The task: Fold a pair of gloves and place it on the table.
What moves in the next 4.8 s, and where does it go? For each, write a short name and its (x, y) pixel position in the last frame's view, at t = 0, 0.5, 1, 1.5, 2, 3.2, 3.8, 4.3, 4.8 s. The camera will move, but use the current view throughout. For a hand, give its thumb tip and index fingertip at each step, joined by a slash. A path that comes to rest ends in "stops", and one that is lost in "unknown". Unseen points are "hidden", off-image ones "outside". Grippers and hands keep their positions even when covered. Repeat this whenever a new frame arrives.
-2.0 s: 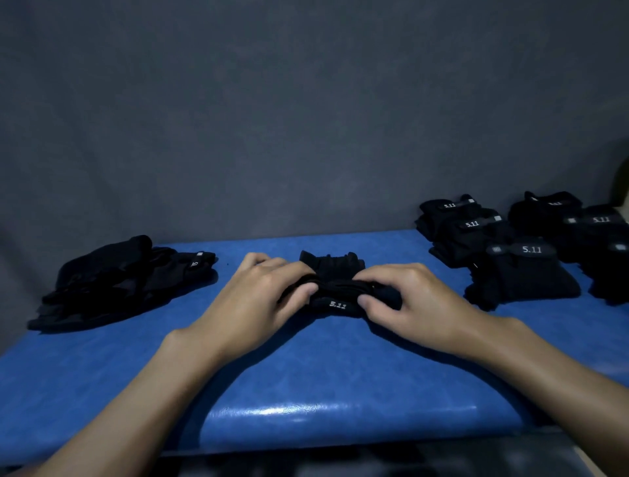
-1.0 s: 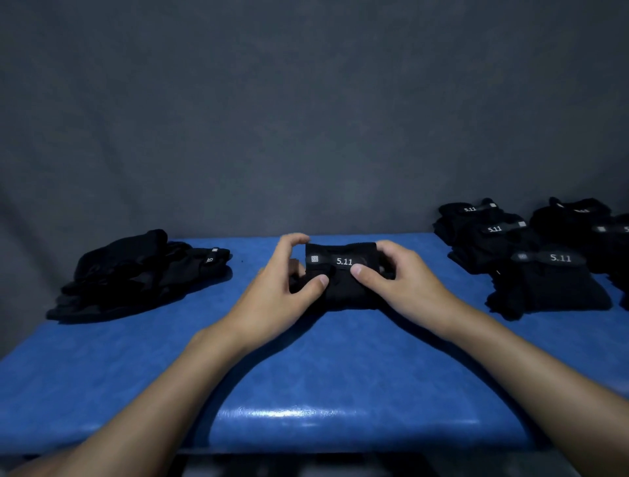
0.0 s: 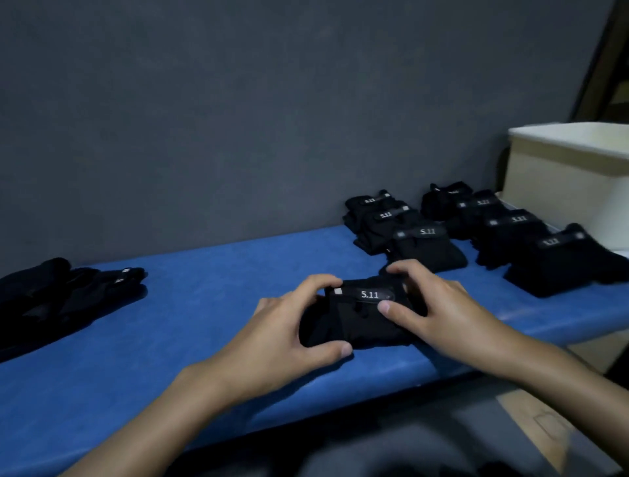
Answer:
folded pair of black gloves: (366, 313) (476, 303) (471, 291) (472, 286) (464, 280) hidden hidden hidden hidden
black fingerless glove: (30, 280) (30, 280) (30, 280) (30, 280) (30, 280) (11, 291) (28, 238) (185, 281) (202, 297)
left hand: (352, 349)/(346, 284) (464, 330)/(446, 277) (460, 311)/(435, 261) (457, 294)/(434, 246) (225, 254)/(216, 244) (32, 256)/(26, 262) (14, 192)/(24, 192) (175, 227)/(162, 206) (208, 312)/(207, 279)
right hand: (375, 303)/(381, 268) (484, 322)/(475, 258) (471, 294)/(470, 243) (461, 281)/(458, 228) (280, 258)/(273, 237) (53, 276)/(62, 260) (103, 218)/(106, 222) (209, 248)/(225, 234) (227, 304)/(225, 276)

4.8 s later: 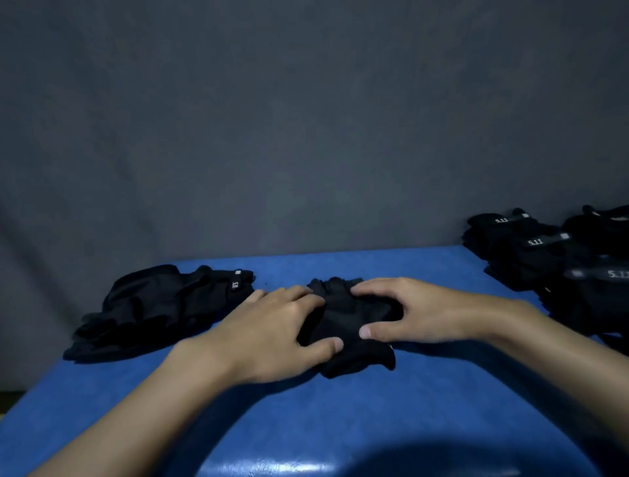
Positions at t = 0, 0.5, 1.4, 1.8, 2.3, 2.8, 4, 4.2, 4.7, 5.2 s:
black fingerless glove: (349, 325) (344, 318) (353, 341) stops
black fingerless glove: (152, 297) (152, 297) (144, 295) (138, 253) (192, 257) (255, 293) (329, 279) (338, 284) (340, 301) (352, 308)
left hand: (341, 338)/(327, 294) (336, 326)/(329, 291) (199, 278)/(200, 287) (164, 208)/(170, 186) (188, 202)/(203, 187) (259, 256)/(262, 208) (302, 240)/(298, 235) (313, 257)/(317, 243) (319, 280)/(317, 255) (333, 289)/(336, 271)
right hand: (358, 330)/(347, 294) (355, 330)/(344, 289) (262, 313)/(261, 291) (227, 259)/(231, 224) (248, 236)/(252, 233) (293, 262)/(294, 198) (356, 249)/(364, 231) (359, 254)/(360, 244) (346, 283)/(344, 273) (388, 280)/(384, 279)

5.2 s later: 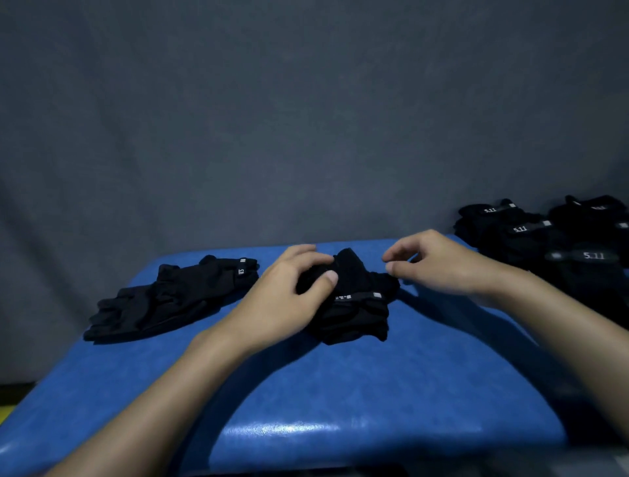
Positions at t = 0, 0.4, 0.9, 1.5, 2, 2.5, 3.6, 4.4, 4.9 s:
black fingerless glove: (354, 325) (354, 325) (354, 325) (354, 325) (357, 319) (362, 319) (363, 316) (358, 290) (354, 283)
black fingerless glove: (351, 283) (351, 282) (350, 287) (357, 285) (355, 286) (358, 285) (355, 289) (357, 278) (353, 271)
left hand: (333, 272)/(335, 257) (350, 298)/(354, 275) (328, 281)/(331, 276) (336, 281)/(334, 274) (345, 297)/(349, 277) (349, 307)/(352, 284) (355, 333)/(363, 296) (338, 270)/(320, 296) (333, 264)/(320, 255)
right hand: (383, 265)/(379, 264) (387, 283)/(387, 291) (363, 275)/(361, 274) (375, 280)/(380, 284) (371, 320)/(359, 300) (383, 336)/(360, 300) (386, 314)/(365, 287) (376, 268)/(371, 269) (372, 255)/(374, 264)

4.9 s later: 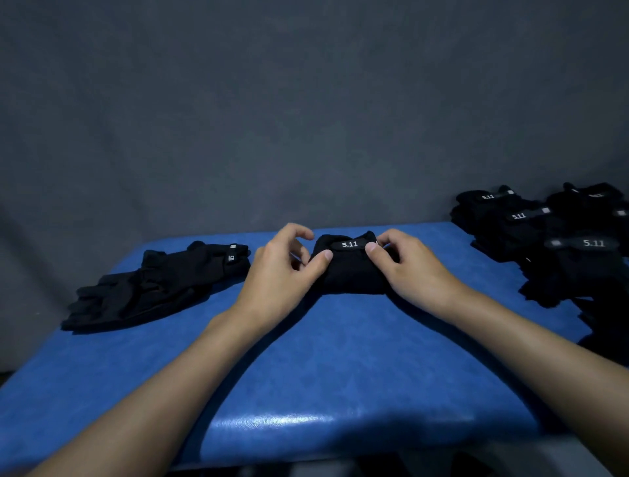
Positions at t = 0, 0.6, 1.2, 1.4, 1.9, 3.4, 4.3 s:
black fingerless glove: (350, 270) (365, 268) (411, 224) stops
black fingerless glove: (349, 258) (363, 257) (407, 215) (410, 212) stops
black fingerless glove: (189, 269) (189, 269) (189, 269) (189, 269) (189, 269) (274, 261) (302, 259)
left hand: (328, 251)/(315, 241) (352, 277)/(344, 253) (399, 227)/(387, 210) (402, 222)/(390, 208) (391, 222)/(381, 204) (260, 286)/(262, 255) (267, 257)/(275, 258)
right hand: (369, 241)/(370, 251) (379, 277)/(392, 236) (411, 269)/(447, 251) (411, 268)/(447, 249) (410, 267)/(439, 252) (300, 252)/(297, 248) (324, 258)/(321, 250)

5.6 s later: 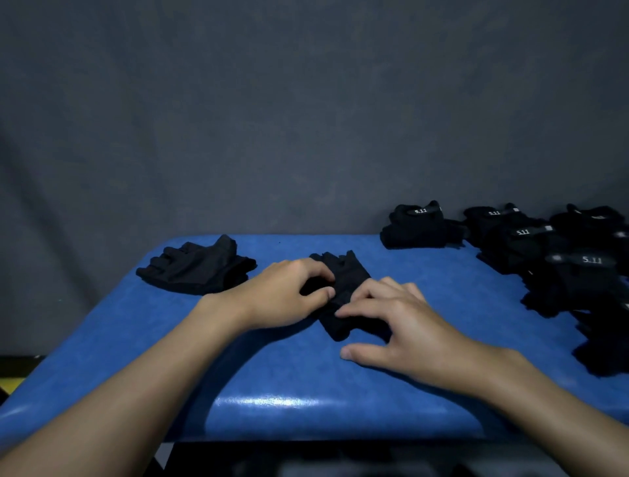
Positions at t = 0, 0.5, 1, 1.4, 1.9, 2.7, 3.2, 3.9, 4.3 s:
black fingerless glove: (344, 290) (345, 286) (344, 296) (345, 293) (342, 292) (351, 314) stops
black fingerless glove: (197, 267) (197, 267) (197, 267) (197, 267) (197, 267) (239, 273) (244, 266) (234, 242) (231, 243)
left hand: (333, 288)/(336, 275) (334, 292)/(335, 276) (335, 308)/(323, 266) (336, 301)/(325, 262) (317, 279)/(310, 246) (239, 274)/(237, 270) (260, 265)/(247, 266) (230, 225)/(233, 230) (242, 216)/(230, 193)
right hand: (340, 352)/(328, 313) (336, 326)/(335, 334) (353, 295)/(350, 262) (355, 296)/(355, 259) (351, 284)/(346, 260) (269, 265)/(266, 256) (274, 255)/(273, 264) (270, 234)/(265, 201) (252, 215)/(258, 214)

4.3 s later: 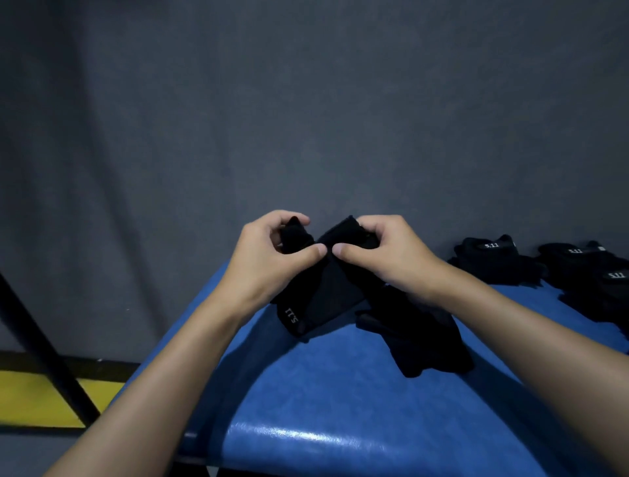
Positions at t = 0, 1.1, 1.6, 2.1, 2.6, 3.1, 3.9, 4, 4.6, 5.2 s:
black fingerless glove: (418, 336) (418, 336) (418, 336) (418, 336) (418, 336) (418, 336) (418, 336) (424, 354) (431, 316) (419, 316)
black fingerless glove: (322, 275) (432, 278) (425, 310) (428, 315) (428, 316) (432, 324) (440, 325) (440, 325) (451, 316) (433, 305)
left hand: (324, 247)/(312, 223) (390, 257)/(376, 243) (394, 296)/(390, 275) (394, 300)/(391, 278) (377, 302)/(376, 295) (416, 324)/(406, 295) (414, 324)/(414, 316) (410, 345)/(418, 323) (410, 320)/(411, 328) (401, 298)/(389, 278)
right hand: (333, 246)/(335, 244) (444, 268)/(438, 251) (428, 303)/(428, 289) (435, 313)/(438, 302) (443, 310)/(439, 302) (434, 331)/(425, 304) (466, 374)/(441, 344) (466, 369)/(443, 345) (478, 314)/(451, 284) (444, 296)/(448, 287)

